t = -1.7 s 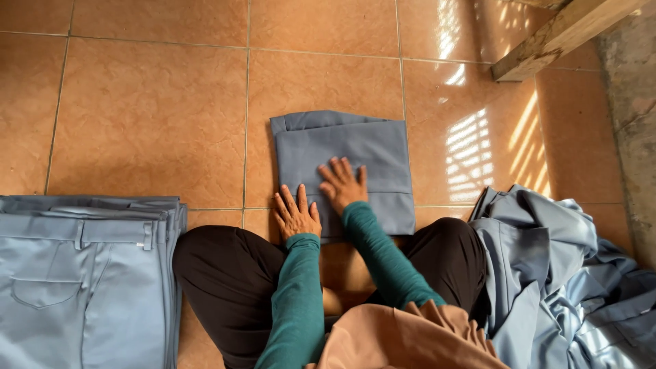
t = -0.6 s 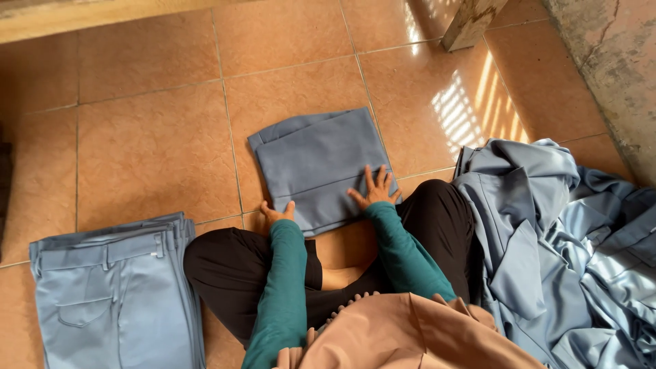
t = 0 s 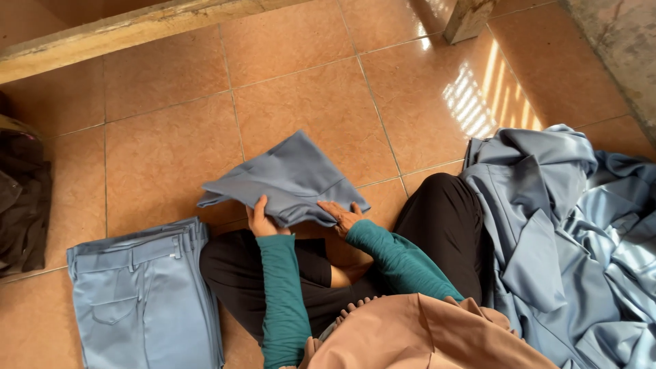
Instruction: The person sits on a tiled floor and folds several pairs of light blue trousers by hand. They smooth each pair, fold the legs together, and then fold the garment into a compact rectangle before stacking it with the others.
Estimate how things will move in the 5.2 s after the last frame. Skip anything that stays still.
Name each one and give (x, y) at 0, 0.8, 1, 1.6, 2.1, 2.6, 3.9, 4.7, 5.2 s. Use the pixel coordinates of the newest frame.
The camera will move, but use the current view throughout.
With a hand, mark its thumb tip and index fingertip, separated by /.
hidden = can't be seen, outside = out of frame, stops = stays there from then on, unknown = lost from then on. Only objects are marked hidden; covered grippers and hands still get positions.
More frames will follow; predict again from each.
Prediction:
light blue trousers: (287, 187) (320, 164) (319, 165) (308, 192) (101, 296) (134, 323) (130, 319) (138, 320) (138, 320)
left hand: (266, 191)/(249, 188) (318, 194)/(324, 209) (319, 198)/(306, 219) (281, 221)/(269, 211) (109, 350)/(81, 357) outside (168, 274)/(145, 266) (242, 213)/(230, 203) (307, 181)/(297, 170)
right hand: (338, 227)/(322, 205) (351, 186)/(349, 194) (352, 185)/(350, 193) (368, 152)/(369, 154) (155, 195)/(166, 164) (177, 254)/(180, 222) (175, 264)/(158, 249) (253, 204)/(256, 185) (319, 175)/(324, 159)

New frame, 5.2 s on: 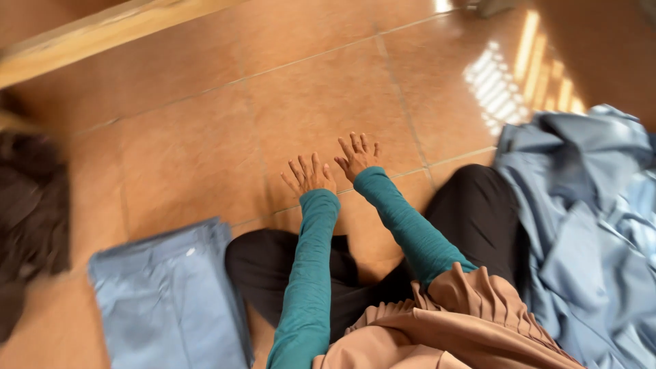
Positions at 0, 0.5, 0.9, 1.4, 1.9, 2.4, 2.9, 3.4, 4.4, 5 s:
light blue trousers: hidden outside outside outside (653, 266) (602, 236) (612, 237) (581, 230) (587, 209) (476, 112)
left hand: (326, 164)/(313, 153) (399, 148)/(391, 133) (566, 203)/(573, 181) (624, 262)/(618, 249) (480, 185)/(482, 167) (514, 149)/(530, 113) (509, 166)/(510, 156) (510, 121)/(521, 107) (486, 77)/(499, 62) (311, 92)/(310, 101)
right hand: (336, 158)/(341, 140) (407, 144)/(417, 128) (581, 199)/(611, 191) outside (543, 242)/(536, 234) (579, 176)/(586, 170) (591, 189)/(589, 185) (589, 153)/(594, 150) (609, 184)/(620, 184) (491, 151)/(493, 154)

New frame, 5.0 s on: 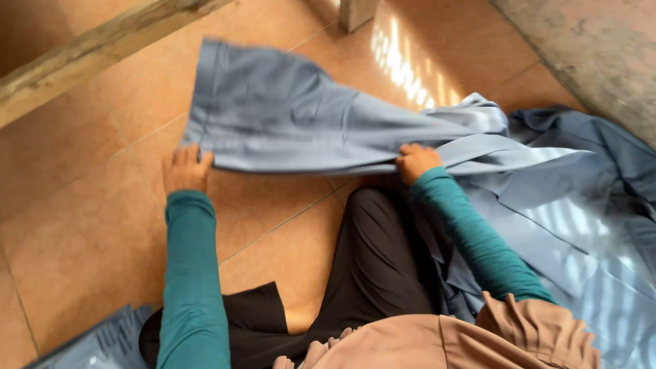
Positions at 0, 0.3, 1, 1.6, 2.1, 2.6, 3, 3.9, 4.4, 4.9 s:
light blue trousers: (369, 133) (311, 169) (227, 202) (178, 200) (189, 236) (190, 231) (177, 231) (179, 227) (200, 227) (202, 221)
left hand: (201, 153)/(204, 161) (180, 237)/(182, 241) (216, 241)/(218, 225) (97, 238)/(94, 217) (96, 316)/(74, 299) (240, 262)/(229, 248) (228, 267)/(216, 249) (210, 255)/(211, 225) (210, 287)/(208, 262) (230, 271)/(221, 245)
right hand: (399, 162)/(402, 164) (343, 184)/(346, 179) (249, 230)/(252, 224) (293, 126)/(291, 132) (303, 252)/(291, 249) (290, 178)/(299, 171) (283, 180)/(281, 166) (244, 131)/(245, 124) (346, 173)/(350, 165) (341, 164)/(358, 159)

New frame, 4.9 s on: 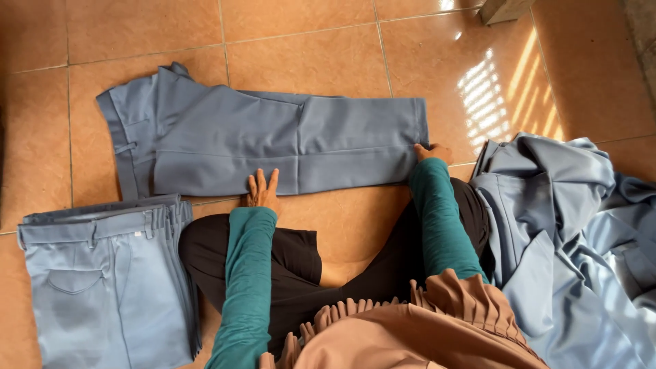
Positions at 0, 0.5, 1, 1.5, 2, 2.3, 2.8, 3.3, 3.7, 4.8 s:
light blue trousers: (266, 141) (285, 146) (289, 140) (337, 121) (350, 117) (314, 124) (310, 126) (306, 126) (319, 143) (336, 150)
left hand: (275, 199)/(276, 171) (280, 113)/(285, 104) (276, 93)/(271, 92) (322, 117)/(318, 110) (410, 136)/(412, 134) (281, 123)/(306, 125) (311, 154)/(303, 127) (340, 193)/(309, 157) (355, 208)/(352, 196) (300, 184)/(272, 178)
right hand: (415, 145)/(431, 147) (423, 158)/(428, 154) (417, 149)/(428, 152) (476, 108)/(483, 93) (452, 99)/(485, 71) (357, 121)/(355, 101) (384, 131)/(392, 116) (413, 126)/(420, 116) (359, 105)/(371, 83) (306, 188)/(305, 170)

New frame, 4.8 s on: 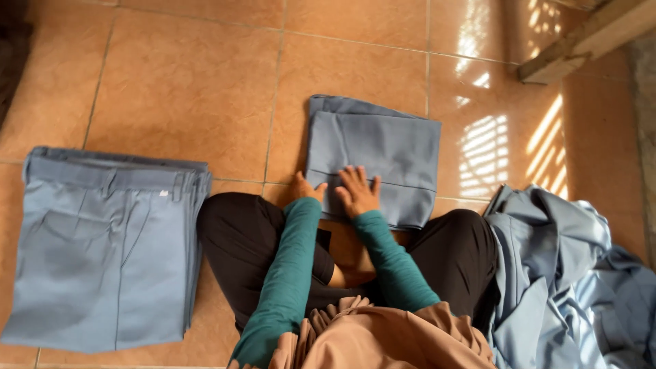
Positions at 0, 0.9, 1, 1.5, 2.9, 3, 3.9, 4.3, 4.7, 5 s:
light blue trousers: (373, 159) (354, 158) (343, 159) (332, 133) (198, 214) (107, 225) (96, 262) (81, 261) (88, 260) (94, 258)
left hand: (325, 183)/(298, 172) (311, 179)/(298, 184) (305, 181)/(294, 180) (379, 129)/(367, 106) (151, 273)/(137, 242) (80, 316)/(60, 286) (123, 326)/(83, 350) (110, 286)/(76, 280) (157, 209)/(132, 194) (159, 211)/(134, 195)
right hand: (337, 189)/(340, 171) (349, 224)/(350, 190) (368, 213)/(354, 187) (352, 200)/(351, 195) (297, 111)/(286, 79) (222, 105)/(206, 74) (174, 197)/(190, 161) (171, 172)/(160, 152) (167, 200)/(149, 180) (167, 201)/(151, 181)

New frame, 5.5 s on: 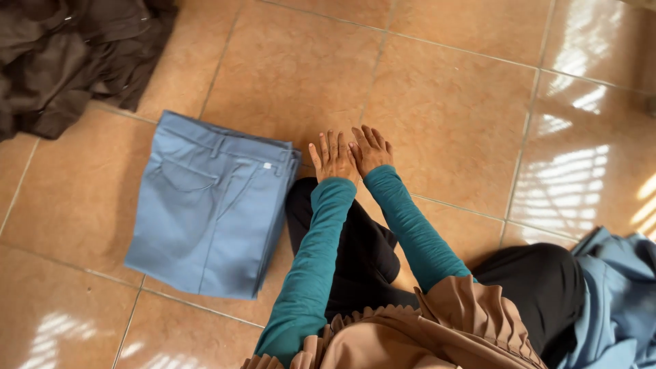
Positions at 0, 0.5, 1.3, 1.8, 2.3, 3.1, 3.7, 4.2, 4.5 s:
left hand: (348, 152)/(341, 133) (370, 162)/(362, 146) (504, 195)/(500, 177) outside outside outside outside outside (600, 304)/(606, 316)
right hand: (349, 145)/(353, 129) (370, 156)/(374, 145) (505, 192)/(513, 183) outside outside outside outside outside outside

